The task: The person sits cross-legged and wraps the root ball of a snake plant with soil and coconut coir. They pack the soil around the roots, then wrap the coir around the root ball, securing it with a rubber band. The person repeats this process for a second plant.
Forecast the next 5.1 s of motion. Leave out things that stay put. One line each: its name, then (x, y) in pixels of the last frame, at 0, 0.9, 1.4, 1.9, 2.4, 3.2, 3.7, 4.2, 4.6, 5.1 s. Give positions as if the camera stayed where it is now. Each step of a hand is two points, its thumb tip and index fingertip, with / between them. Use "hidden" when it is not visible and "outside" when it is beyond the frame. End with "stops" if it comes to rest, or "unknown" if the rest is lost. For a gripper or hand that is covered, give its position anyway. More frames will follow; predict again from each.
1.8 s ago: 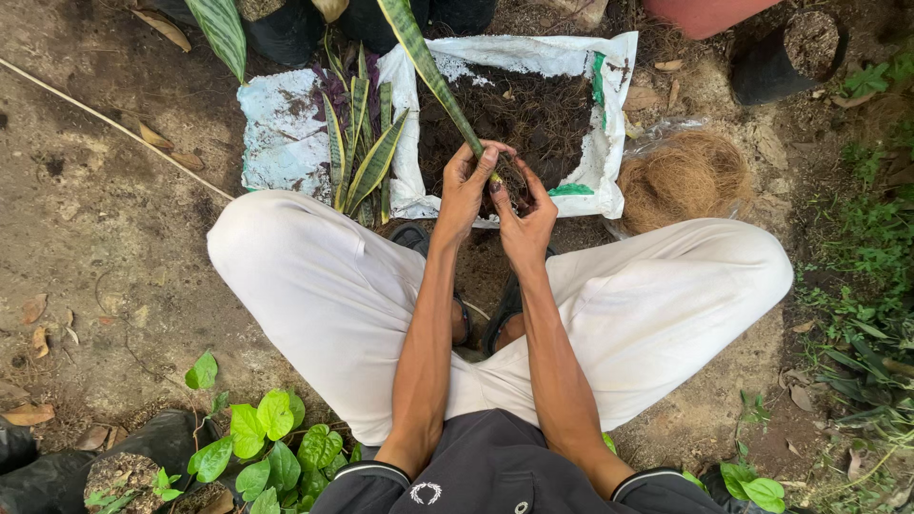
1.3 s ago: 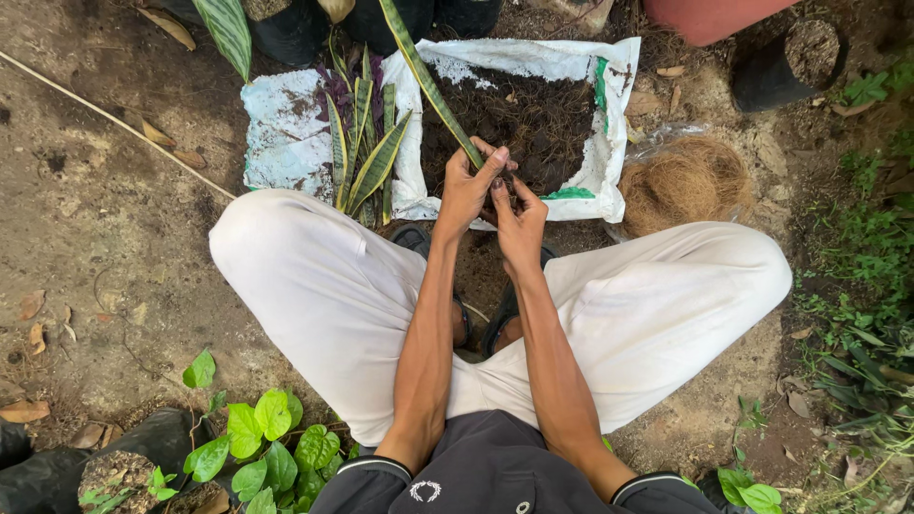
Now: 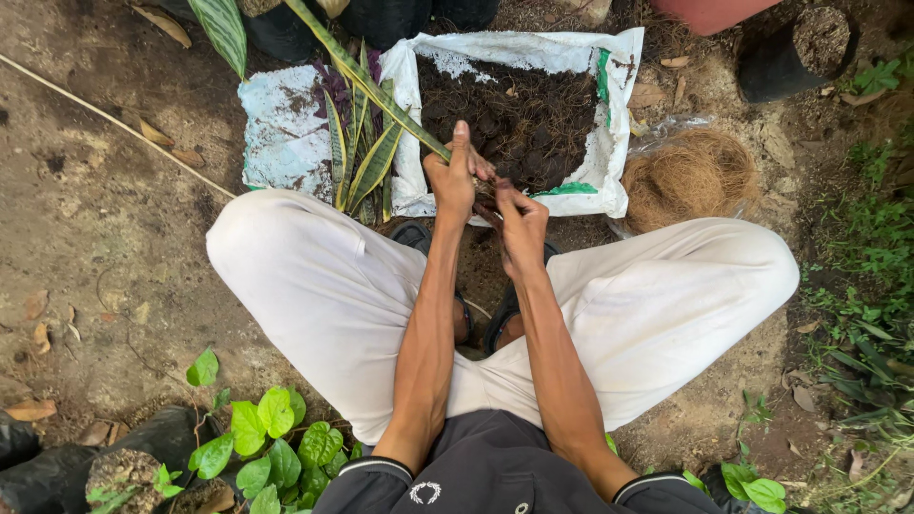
snake plant leaf with soil root ball: (391, 107) (407, 100) (380, 101) (411, 88) (410, 96) (431, 93) (460, 96) (449, 100) (468, 98) (451, 109)
left hand: (461, 123)/(473, 166) (471, 142)/(485, 165) (455, 141)/(465, 151) (486, 147)/(486, 141) (498, 149)/(502, 148) (499, 145)/(507, 159) (506, 146)/(510, 159) (500, 143)/(498, 172) (498, 146)/(528, 145) (522, 159)/(512, 184)
right hand: (500, 182)/(485, 195) (484, 192)/(494, 184) (514, 187)/(535, 163) (530, 163)/(541, 147) (510, 190)/(516, 173) (499, 189)/(503, 170) (519, 171)/(504, 170) (521, 169)/(500, 165) (532, 167)/(505, 171) (526, 179)/(518, 179)

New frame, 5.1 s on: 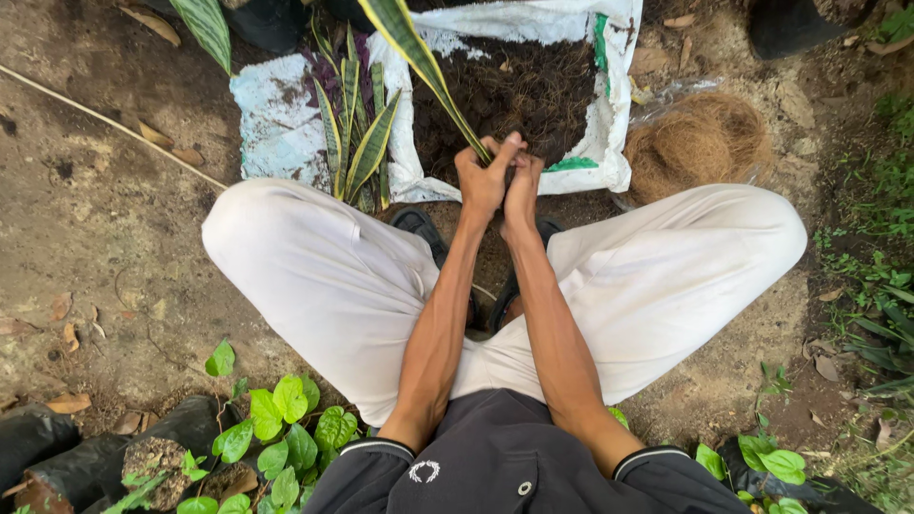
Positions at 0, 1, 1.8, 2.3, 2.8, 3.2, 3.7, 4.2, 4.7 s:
snake plant leaf with soil root ball: (440, 91) (426, 90) (428, 88) (455, 82) (451, 83) (436, 82) (484, 87) (451, 95) (488, 114)
left hand: (513, 138)/(505, 165) (483, 121)/(492, 155) (496, 129)/(503, 148) (496, 134)/(503, 113) (506, 130)/(509, 150) (492, 138)/(523, 145) (542, 160)/(526, 140) (492, 135)/(511, 139) (544, 167)/(537, 139)
right hand: (522, 159)/(514, 160) (540, 156)/(513, 133) (523, 150)/(505, 129) (512, 158)/(511, 134) (518, 159)/(519, 141) (534, 153)/(539, 126) (552, 156)/(518, 153) (528, 146)/(502, 147) (541, 159)/(523, 145)

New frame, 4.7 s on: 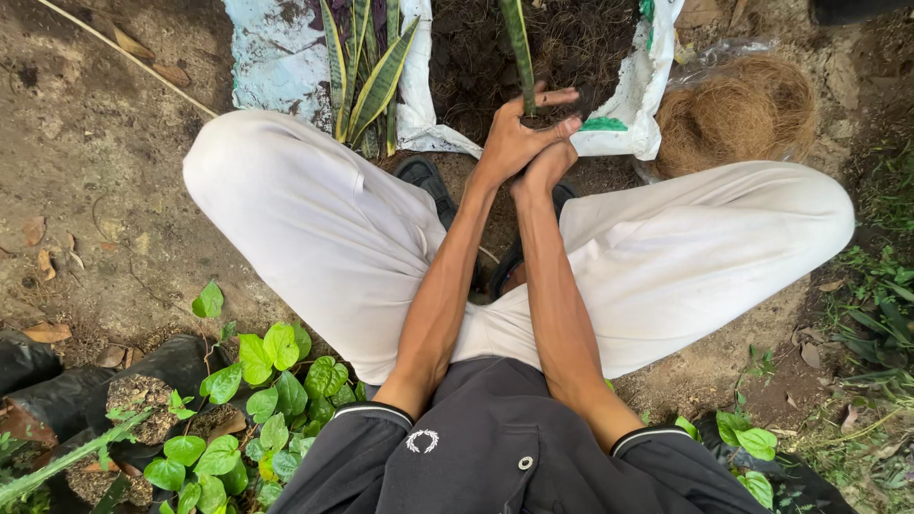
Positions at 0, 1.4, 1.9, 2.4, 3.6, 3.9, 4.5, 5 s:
snake plant leaf with soil root ball: (523, 60) (523, 67) (529, 67) (512, 71) (435, 28) (432, 18) (441, 9) (472, 18)
clump of dark soil: hidden hidden hidden hidden hidden hidden (570, 66) (591, 64)
left hand: (580, 126)/(576, 94) (553, 98)/(557, 75) (559, 105)/(564, 116) (543, 89)/(549, 110) (474, 33)/(484, 46) (458, 34)/(469, 20) (458, 30)/(492, 41) (495, 59)/(512, 58)
right hand: (572, 118)/(552, 101) (557, 107)/(530, 108) (589, 117)/(560, 99) (581, 108)/(550, 93) (502, 89)/(526, 38) (514, 85)/(533, 61) (548, 60)/(574, 36) (566, 56)/(583, 37)

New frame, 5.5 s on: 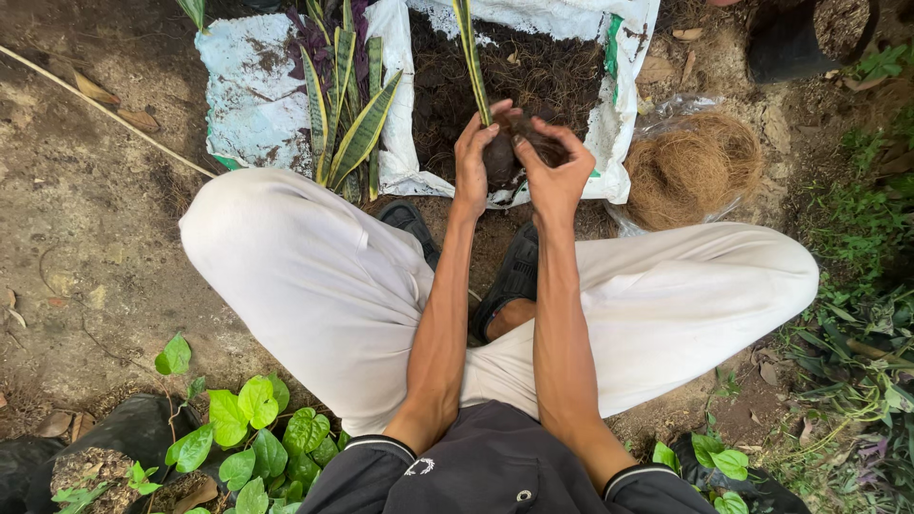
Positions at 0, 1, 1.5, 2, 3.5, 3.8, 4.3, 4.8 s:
snake plant leaf with soil root ball: (476, 77) (465, 79) (498, 84) (494, 85) (500, 82) (492, 80) (465, 78) (463, 81)
clump of dark soil: (540, 141) (530, 158) (544, 171) (549, 175) (539, 158) (541, 154) (548, 155) (549, 160)
left hand: (494, 123)/(508, 102) (491, 137)/(503, 130) (517, 153)/(511, 146) (515, 159)/(511, 147) (515, 157)/(518, 145) (514, 139)/(514, 135) (497, 133)/(505, 118) (512, 136)/(506, 134)
right hand: (519, 143)/(530, 126) (505, 159)/(517, 141) (518, 178)/(523, 160) (535, 168)/(537, 152) (524, 163)/(530, 145) (520, 152)/(531, 136) (520, 158)/(543, 142) (529, 149)/(540, 143)

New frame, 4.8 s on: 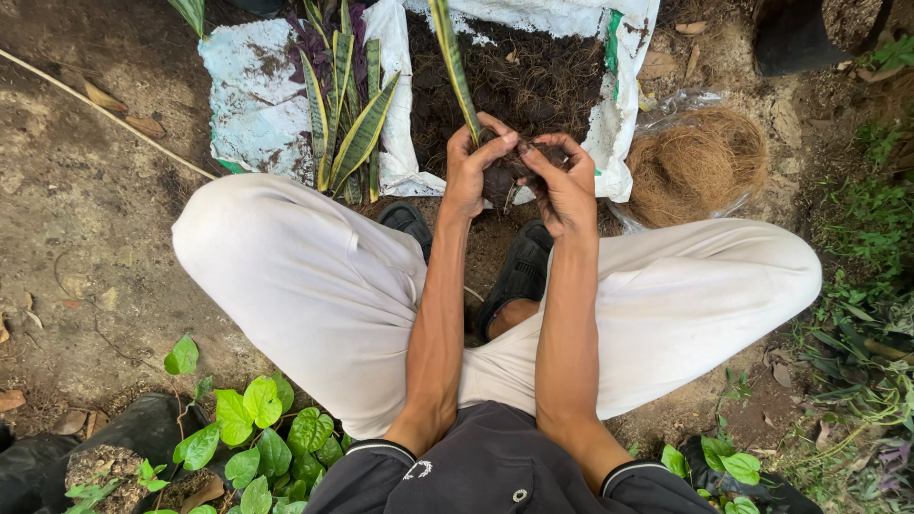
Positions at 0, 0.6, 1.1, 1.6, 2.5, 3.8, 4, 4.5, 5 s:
snake plant leaf with soil root ball: (460, 84) (468, 83) (461, 82) (418, 78) (410, 76) (428, 80) (421, 80) (465, 74) (461, 77)
clump of dark soil: (547, 160) (557, 158) (575, 154) hidden hidden hidden hidden hidden hidden
left hand: (509, 138)/(503, 136) (513, 150)/(498, 142) (509, 151)/(494, 144) (491, 140)/(469, 133) (454, 114)/(475, 131) (486, 113)/(499, 139) (490, 119)/(502, 143) (505, 132)/(524, 143) (520, 128)/(521, 153)
right hand: (527, 149)/(538, 143) (540, 164)/(547, 145) (570, 152)/(581, 142) (585, 135)/(604, 121) (494, 152)/(496, 146) (526, 151)/(520, 139) (520, 150)/(502, 145) (534, 150)/(508, 146) (538, 155)/(528, 140)

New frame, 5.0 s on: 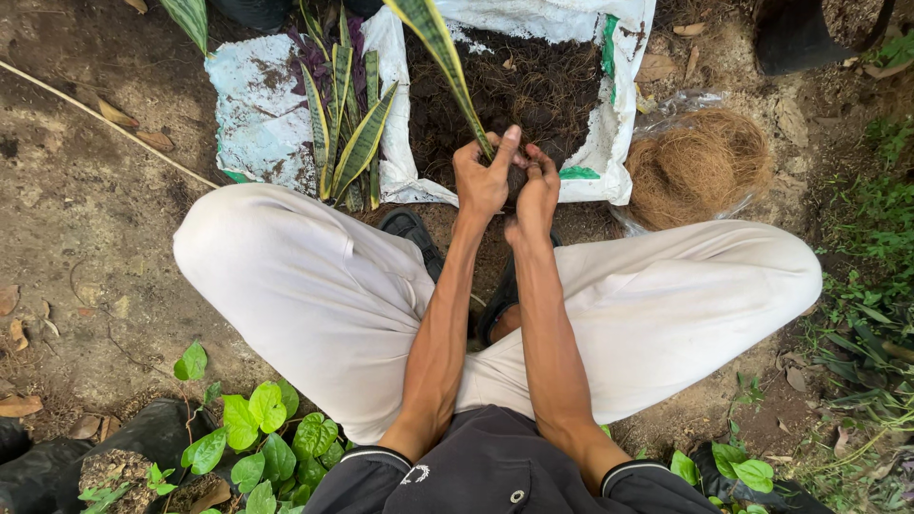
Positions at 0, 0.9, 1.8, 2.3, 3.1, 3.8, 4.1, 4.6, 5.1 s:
snake plant leaf with soil root ball: (457, 84) (493, 86) (460, 85) (446, 77) (448, 84) (289, 103) (268, 130) (264, 92) (441, 72)
left hand: (515, 133)/(517, 157) (539, 152)/(531, 162) (513, 138)/(518, 154) (479, 125)/(508, 133) (515, 132)/(517, 157) (420, 106)/(430, 131) (398, 108)/(413, 130) (388, 108)/(424, 116) (494, 126)/(510, 114)
right hand: (535, 158)/(526, 144) (544, 161)/(525, 155) (560, 162)/(537, 136) (513, 150)/(518, 129) (556, 153)/(536, 139) (498, 150)/(478, 164) (488, 166)/(489, 168) (519, 154)/(519, 139) (540, 137)/(514, 113)

